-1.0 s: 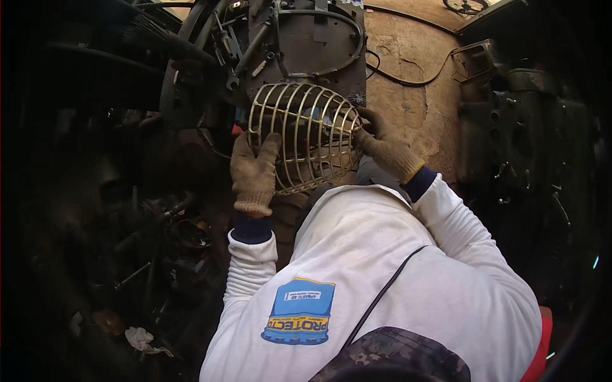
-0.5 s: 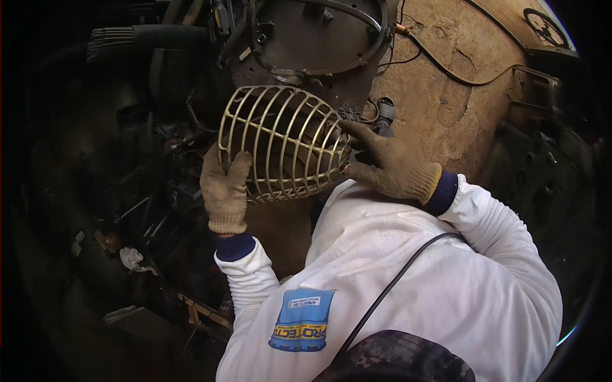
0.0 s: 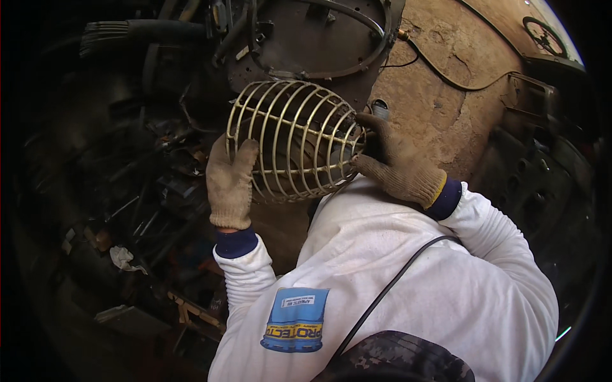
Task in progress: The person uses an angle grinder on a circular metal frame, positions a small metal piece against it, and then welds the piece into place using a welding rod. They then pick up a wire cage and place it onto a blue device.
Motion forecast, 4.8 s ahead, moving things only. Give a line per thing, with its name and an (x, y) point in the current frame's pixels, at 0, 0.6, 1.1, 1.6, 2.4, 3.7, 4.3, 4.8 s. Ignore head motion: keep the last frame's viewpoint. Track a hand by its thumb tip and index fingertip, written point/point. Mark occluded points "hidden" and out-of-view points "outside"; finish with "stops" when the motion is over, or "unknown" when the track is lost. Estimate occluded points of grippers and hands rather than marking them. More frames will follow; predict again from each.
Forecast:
left hand: (253, 142)/(245, 130) (263, 146)/(248, 134) (263, 146)/(249, 135) (265, 145)/(249, 136) (262, 146)/(245, 135) (271, 153)/(249, 129) stops
right hand: (355, 163)/(363, 119) (356, 157)/(362, 120) (357, 159)/(366, 122) (357, 160)/(367, 125) (370, 146)/(371, 123) stops

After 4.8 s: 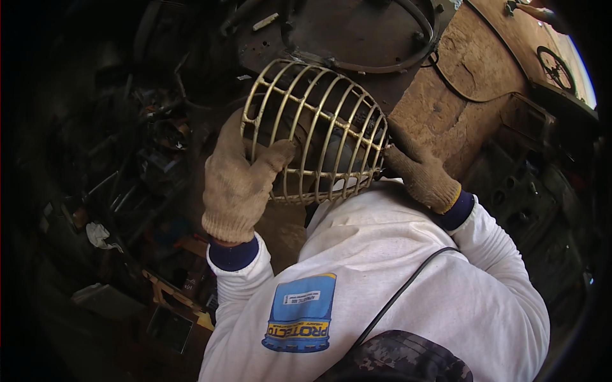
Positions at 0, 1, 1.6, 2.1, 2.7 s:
brass-colored wire cage: (312, 133) (318, 128) (184, 156) hidden outside
left hand: (289, 144)/(263, 114) (289, 141)/(264, 116) (143, 211)/(141, 192) unknown
right hand: (387, 148)/(384, 123) (385, 148)/(377, 129) (341, 155)/(328, 113) (340, 126)/(340, 88) (335, 126)/(342, 92)

